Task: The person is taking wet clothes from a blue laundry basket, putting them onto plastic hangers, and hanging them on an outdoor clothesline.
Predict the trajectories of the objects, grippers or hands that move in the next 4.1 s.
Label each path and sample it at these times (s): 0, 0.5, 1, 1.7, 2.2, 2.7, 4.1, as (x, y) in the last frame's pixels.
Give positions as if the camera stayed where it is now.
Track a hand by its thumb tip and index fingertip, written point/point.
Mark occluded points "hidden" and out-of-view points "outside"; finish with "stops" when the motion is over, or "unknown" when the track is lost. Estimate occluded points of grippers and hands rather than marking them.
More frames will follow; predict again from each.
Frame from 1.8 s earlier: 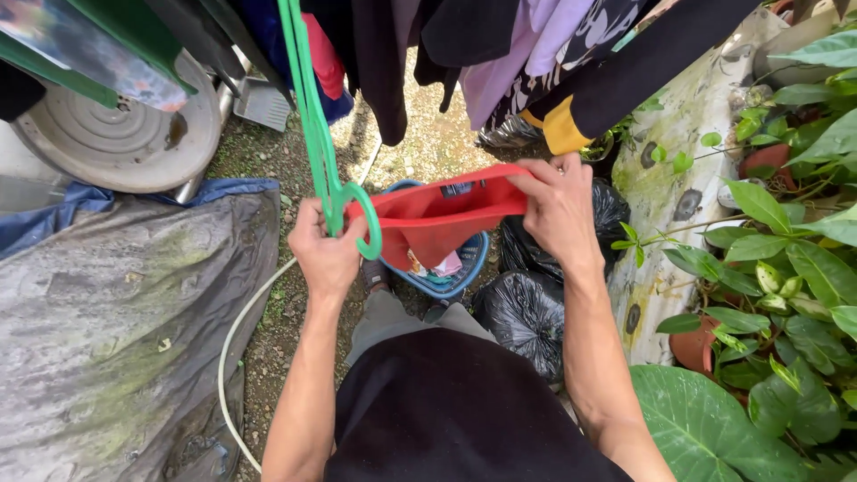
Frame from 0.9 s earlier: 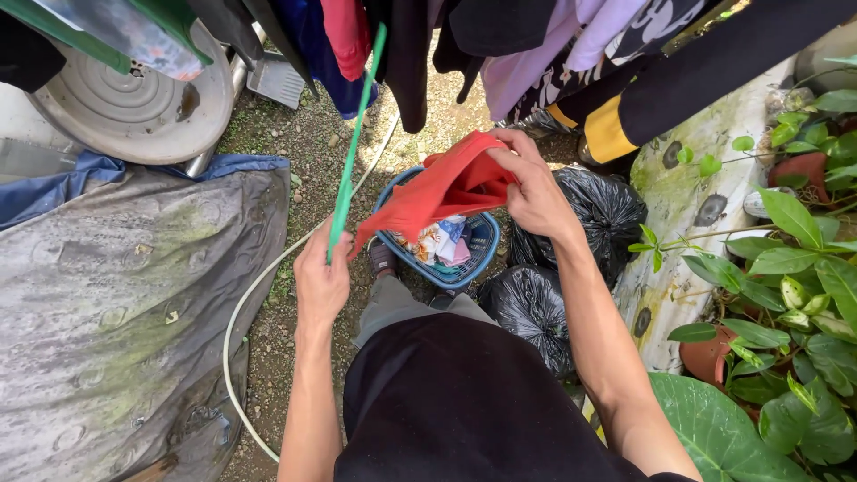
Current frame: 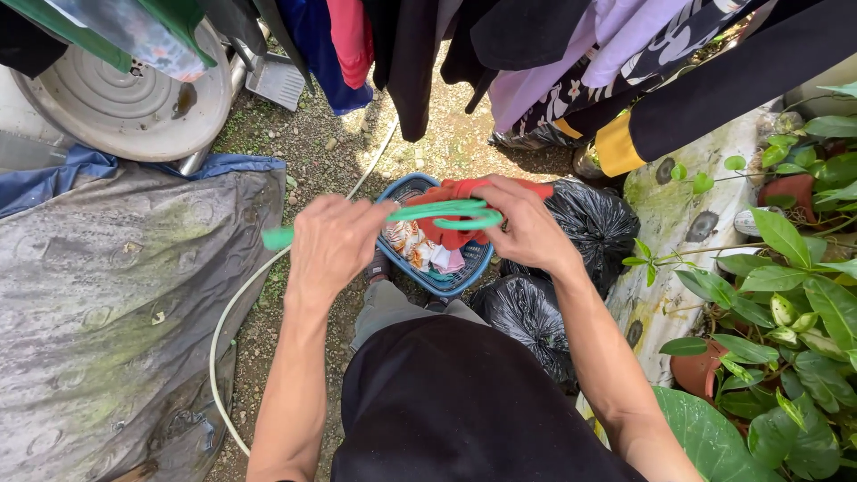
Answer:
red T-shirt: (462, 212) (477, 228) (495, 196) (515, 230) (514, 210) (528, 192) (509, 187)
green plastic hanger: (408, 214) (461, 117) (503, 165) (552, 179) (591, 151) (612, 137) (529, 107)
left hand: (390, 216)/(395, 209) (476, 220)/(471, 212) (388, 139)/(394, 140) (429, 190)/(462, 170) (441, 111)/(445, 115) (464, 117)/(461, 87) (369, 113)/(359, 120)
right hand: (490, 216)/(464, 201) (512, 178)/(507, 181) (561, 197)/(556, 201) (600, 199)/(592, 203) (631, 177)/(630, 183) (638, 161)/(639, 162) (683, 169)/(673, 157)

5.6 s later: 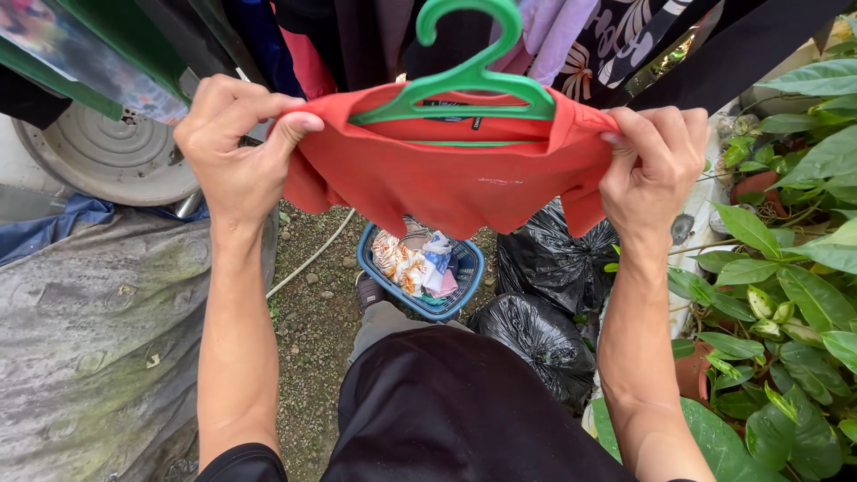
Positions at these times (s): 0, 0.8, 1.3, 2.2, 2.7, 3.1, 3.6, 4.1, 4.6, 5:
red T-shirt: (449, 174) (501, 184) (528, 218) (420, 256) (259, 240) (206, 301) (97, 340) (16, 312) outside outside
green plastic hanger: (462, 83) (608, 73) (592, 140) (409, 195) (291, 181) (174, 196) (52, 246) outside outside hidden
left hand: (319, 105)/(300, 102) (346, 138)/(336, 125) (410, 167)/(394, 118) (362, 259)/(340, 239) (385, 325)/(331, 295) (225, 353)/(200, 340) (119, 398)/(118, 383) outside/(9, 384) outside outside
right hand: (635, 123)/(610, 118) (728, 162)/(716, 161) (714, 209)/(700, 211) (466, 253)/(464, 252) (328, 266)/(326, 256) (229, 294)/(215, 272) (202, 248)/(190, 218) (98, 181)/(90, 105) outside outside

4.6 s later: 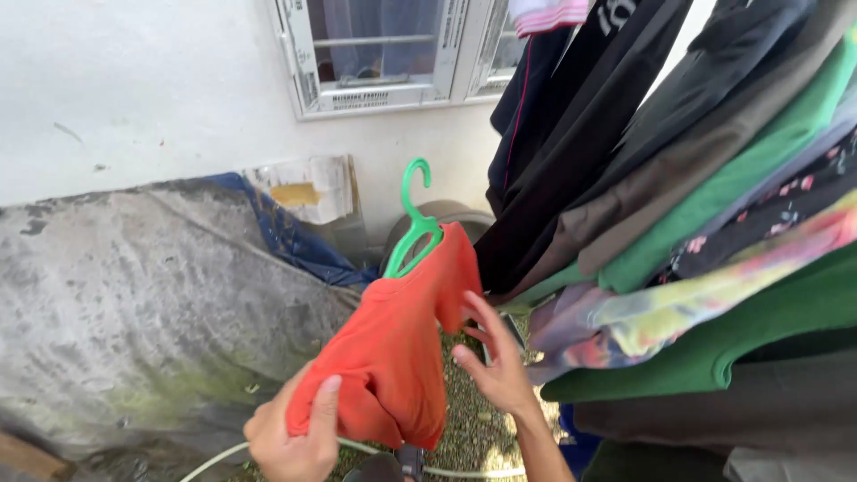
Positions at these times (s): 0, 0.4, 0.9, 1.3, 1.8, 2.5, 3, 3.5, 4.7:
red T-shirt: (395, 341) (429, 173) outside outside outside outside (493, 8) (493, 8) hidden
green plastic hanger: (419, 228) (475, 27) outside outside outside hidden hidden hidden hidden
left hand: (330, 379)/(314, 365) (418, 196)/(410, 175) outside outside outside (477, 86)/(471, 69) (451, 258)/(454, 254) outside outside
right hand: (458, 347)/(469, 293) (455, 169)/(468, 102) outside outside outside (492, 29)/(532, 1) (492, 271)/(512, 253) outside outside

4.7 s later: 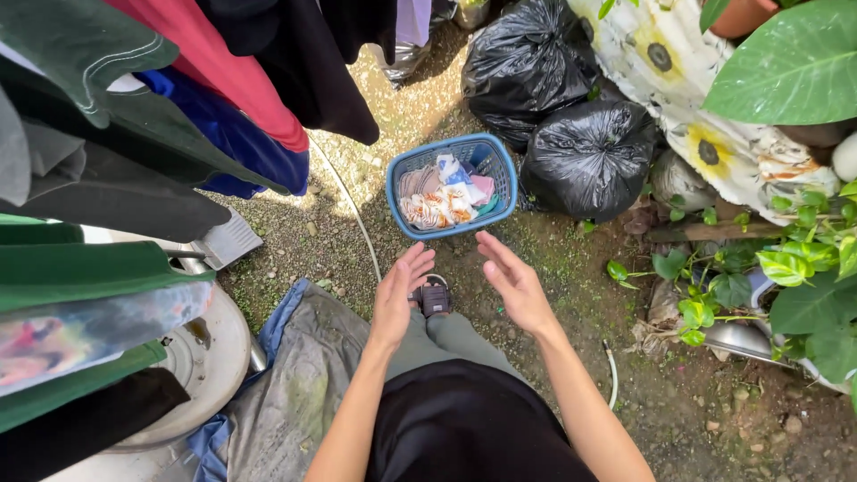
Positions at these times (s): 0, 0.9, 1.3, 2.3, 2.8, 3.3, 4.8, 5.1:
left hand: (401, 264)/(420, 244) (514, 148)/(513, 148) (493, 163)/(483, 164) (458, 201)/(452, 192) (400, 204)/(404, 198) (478, 185)/(472, 172) (484, 196)/(485, 197) (473, 205)/(473, 207)
right hand: (486, 265)/(480, 235) (584, 152)/(575, 134) (539, 135)/(529, 126) (464, 180)/(468, 182) (468, 177)/(461, 181) (473, 170)/(466, 169) stops

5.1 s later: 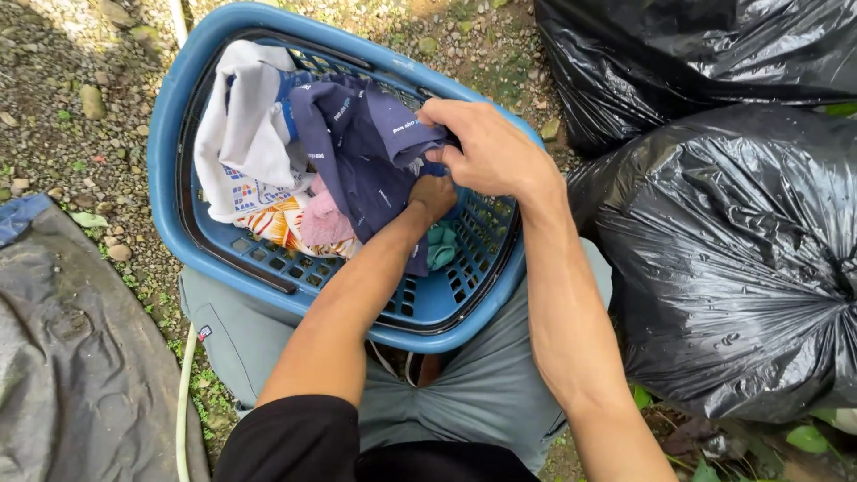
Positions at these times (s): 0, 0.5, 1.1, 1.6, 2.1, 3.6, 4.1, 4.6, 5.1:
teal printed shirt: (441, 246) (441, 246) (441, 246) (441, 246) (441, 246) (458, 239) (443, 344) (363, 210) (355, 163)
navy patterned garment: (364, 145) (339, 138) (381, 127) (365, 135) (389, 211) (371, 161) (363, 158) (390, 144) (308, 114)
royal blue garment: hidden (453, 185) (265, 214) (266, 207) (154, 213) stops
left hand: (445, 195)/(445, 196) (446, 196)/(437, 173) (173, 266)/(213, 252) (302, 174)/(281, 137) (371, 145)/(356, 112) (447, 240)/(457, 224) (360, 445)/(379, 410) (331, 163)/(325, 166) (237, 99)/(234, 88)
right hand: (431, 150)/(432, 138) (426, 110)/(410, 86) (460, 83)/(459, 63) (446, 79)/(451, 69) (530, 183)/(510, 203) (432, 94)/(426, 70) (451, 119)/(423, 69) (407, 137)/(410, 104) (432, 130)/(459, 138)

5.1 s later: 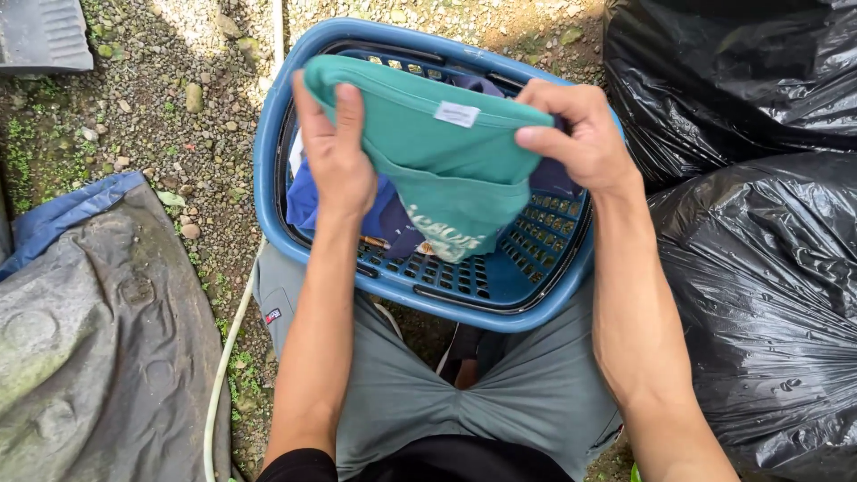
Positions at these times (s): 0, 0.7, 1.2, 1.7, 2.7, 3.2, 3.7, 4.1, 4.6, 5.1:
teal printed shirt: (439, 158) (444, 160) (430, 174) (467, 265) hidden hidden hidden hidden hidden hidden
left hand: (348, 91)/(344, 82) (371, 107)/(372, 100) (344, 129)/(335, 130) (346, 270)/(330, 283) unknown
right hand: (513, 136)/(535, 146) (468, 133)/(555, 135) (505, 201)/(515, 187) (546, 260)/(582, 251) unknown

